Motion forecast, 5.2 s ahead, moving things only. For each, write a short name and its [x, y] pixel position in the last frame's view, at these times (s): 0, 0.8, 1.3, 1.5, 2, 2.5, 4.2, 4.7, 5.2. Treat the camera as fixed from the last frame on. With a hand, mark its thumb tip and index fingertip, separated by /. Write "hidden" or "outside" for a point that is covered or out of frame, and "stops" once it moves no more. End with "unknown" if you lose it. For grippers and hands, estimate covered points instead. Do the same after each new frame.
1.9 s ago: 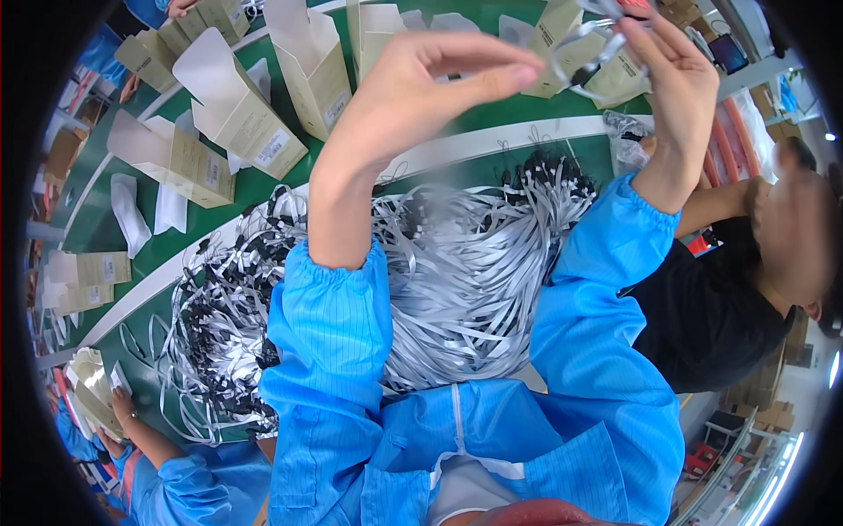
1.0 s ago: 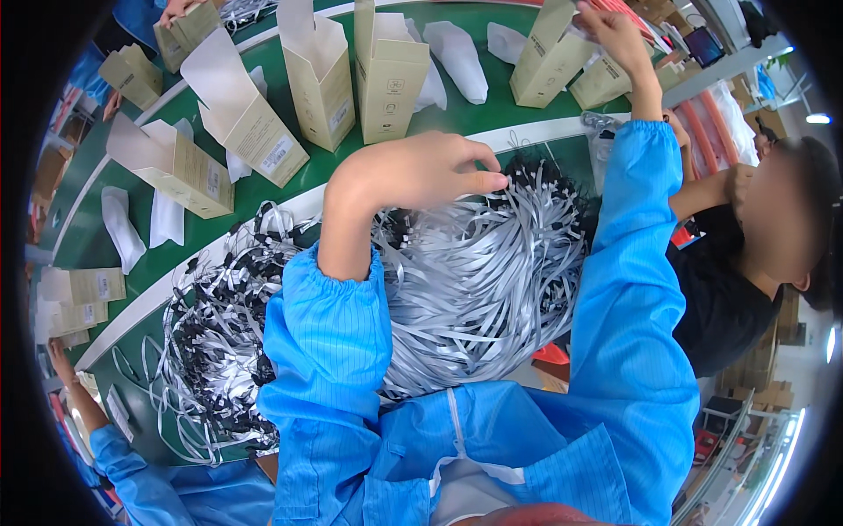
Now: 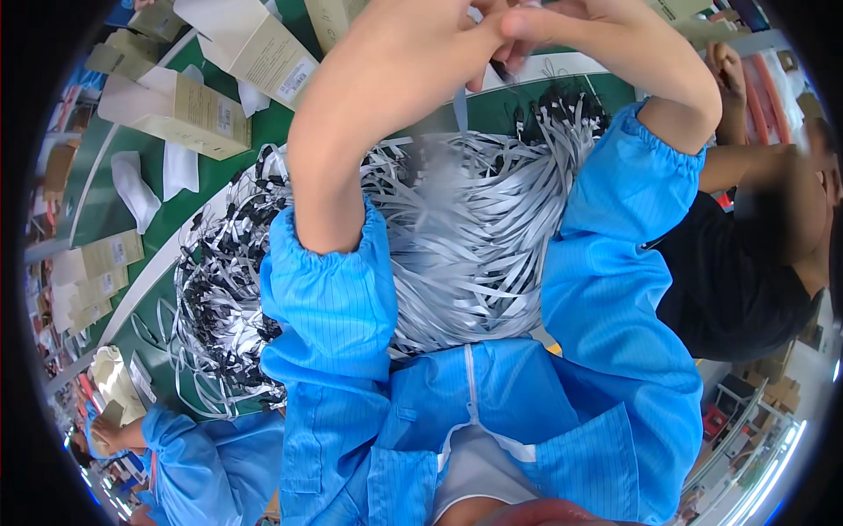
gray lanyard with black clip: [464, 99] [442, 32] outside [537, 6] outside outside hidden hidden hidden
gray lanyard with black clip: hidden hidden hidden hidden hidden hidden hidden [442, 30] [490, 4]
left hand: [539, 37]/[541, 39] outside outside outside outside outside [446, 88]/[473, 54] outside [428, 84]/[438, 73]
right hand: [515, 20]/[490, 9] [560, 3]/outside [565, 2]/[549, 23] outside outside outside outside outside [669, 39]/[619, 21]

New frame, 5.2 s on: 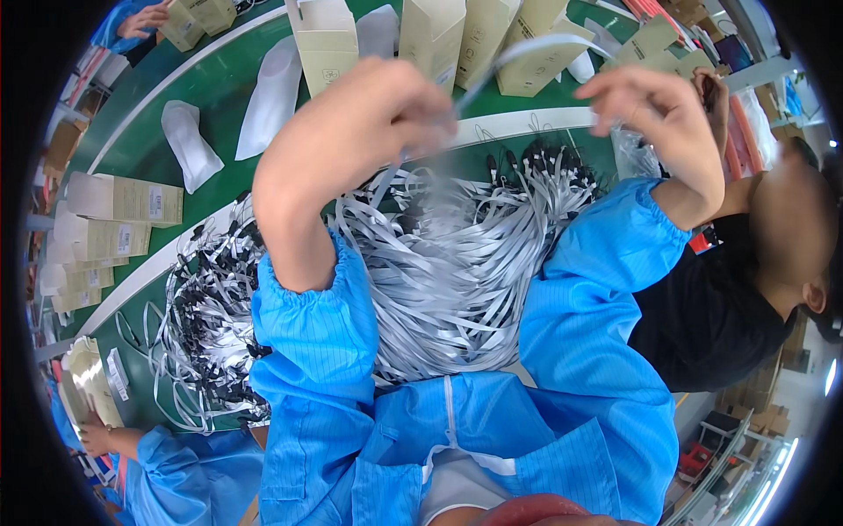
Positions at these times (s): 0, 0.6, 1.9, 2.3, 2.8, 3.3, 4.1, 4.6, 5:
gray lanyard with black clip: [494, 68] outside [639, 54] [595, 79] [487, 52] [411, 36] [502, 19] [463, 19] outside
right hand: [629, 90]/[594, 81] [513, 58]/[479, 68] [656, 57]/[644, 75] [619, 48]/[611, 56] [525, 48]/[520, 60] [512, 58]/[501, 60] outside [496, 10]/outside outside

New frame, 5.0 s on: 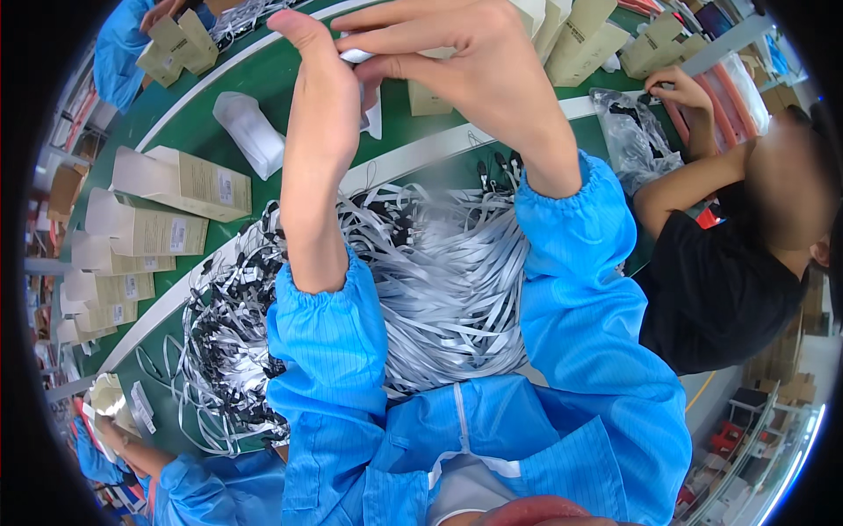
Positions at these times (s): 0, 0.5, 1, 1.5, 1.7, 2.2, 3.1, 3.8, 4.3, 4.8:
gray lanyard with black clip: [358, 57] [361, 57] outside outside outside hidden hidden hidden hidden hidden
gray lanyard with black clip: hidden hidden hidden hidden hidden [488, 148] [544, 32] [180, 282] [352, 111] [406, 37]
left hand: [278, 11]/[370, 70] [263, 30]/[359, 39] [446, 60]/[444, 73] [469, 157]/[466, 141] [464, 153]/[465, 146] [445, 52]/[446, 52] [508, 247]/[539, 231] unknown
right hand: [369, 57]/[349, 23] [366, 75]/[340, 55] outside outside [578, 8]/outside [522, 34]/[510, 7] outside [304, 353]/[275, 290] [388, 115]/[405, 117] [456, 71]/[461, 65]

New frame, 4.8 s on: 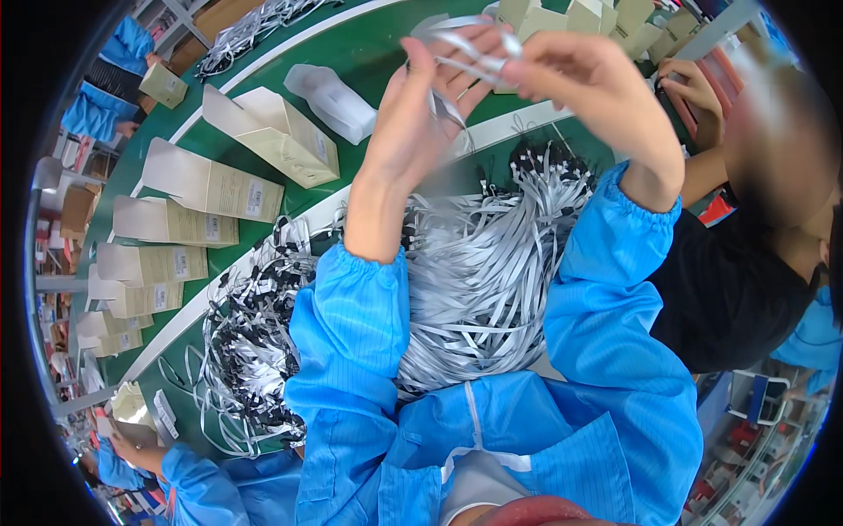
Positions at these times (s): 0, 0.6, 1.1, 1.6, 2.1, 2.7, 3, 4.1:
gray lanyard with black clip: [468, 53] [444, 98] hidden hidden hidden hidden hidden hidden
gray lanyard with black clip: hidden hidden hidden [476, 174] [500, 96] [443, 133] [353, 143] [436, 92]
left hand: [431, 17]/[483, 19] [377, 39]/[468, 74] [461, 147]/[468, 140] [468, 133]/[471, 125] [404, 95]/[360, 35] [321, 60]/[351, 24] [290, 78]/[302, 1] [352, 39]/[428, 18]
right hand: [512, 77]/[508, 73] [447, 81]/[439, 66] outside [679, 7]/[657, 4] [518, 48]/[471, 58] [609, 207]/[517, 58] [381, 209]/[327, 195] [515, 91]/[495, 80]

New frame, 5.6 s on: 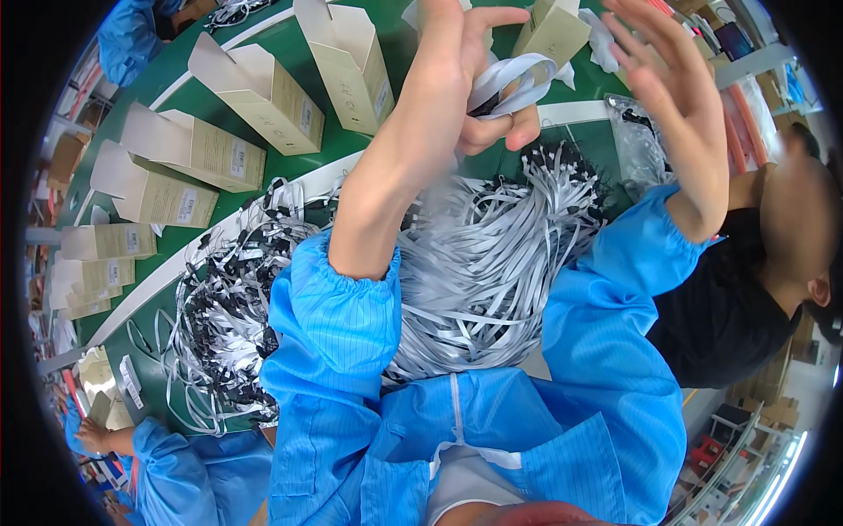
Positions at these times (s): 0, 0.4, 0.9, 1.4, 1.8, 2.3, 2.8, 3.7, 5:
gray lanyard with black clip: [510, 84] [489, 93] [687, 34] [619, 8] [608, 11] hidden hidden hidden hidden
gray lanyard with black clip: hidden hidden hidden hidden hidden [507, 62] [560, 137] [562, 49] hidden
left hand: outside/[529, 34] outside/[483, 16] [475, 173]/[456, 152] [450, 177]/[452, 167] [463, 158]/[464, 152] [513, 33]/[501, 7] [474, 183]/[482, 166] [528, 37]/[520, 31] [445, 173]/[447, 168]
right hand: [639, 58]/outside [497, 96]/[470, 73] [710, 49]/[711, 28] [646, 13]/[645, 1] [621, 24]/[611, 5] [444, 107]/[421, 81] [659, 17]/[630, 38] outside outside

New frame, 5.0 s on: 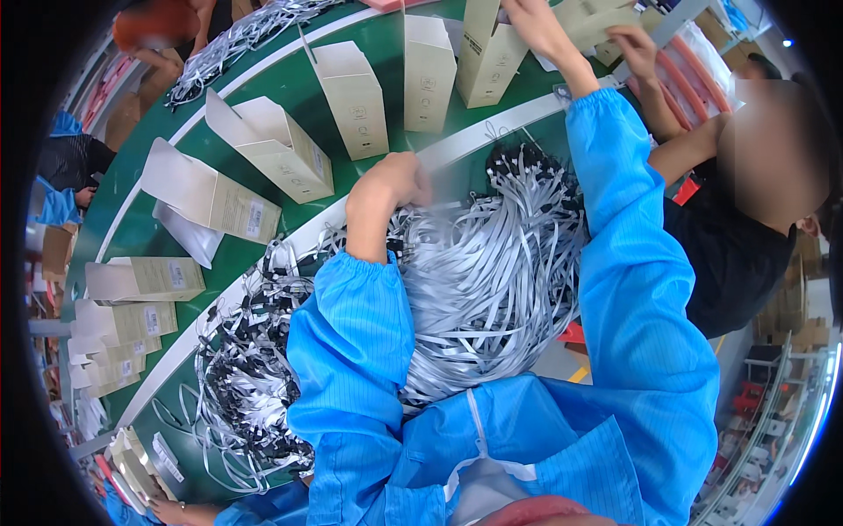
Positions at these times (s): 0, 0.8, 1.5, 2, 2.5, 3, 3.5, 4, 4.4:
gray lanyard with black clip: hidden [443, 156] [490, 132] [386, 172] [316, 127] [423, 80] [521, 61] [392, 107] [402, 85]
left hand: [419, 201]/[420, 196] [438, 114]/[439, 108] [439, 217]/[438, 208] [390, 66]/[411, 62] [167, 81]/[180, 46] [308, 123]/[300, 72] [531, 137]/[525, 119] [268, 60]/[417, 12] [237, 67]/[391, 27]
right hand: outside outside/[507, 7] outside [765, 67]/[665, 137] [421, 262]/[391, 261] [572, 23]/[552, 25] outside [465, 84]/[454, 63] [399, 100]/[375, 76]

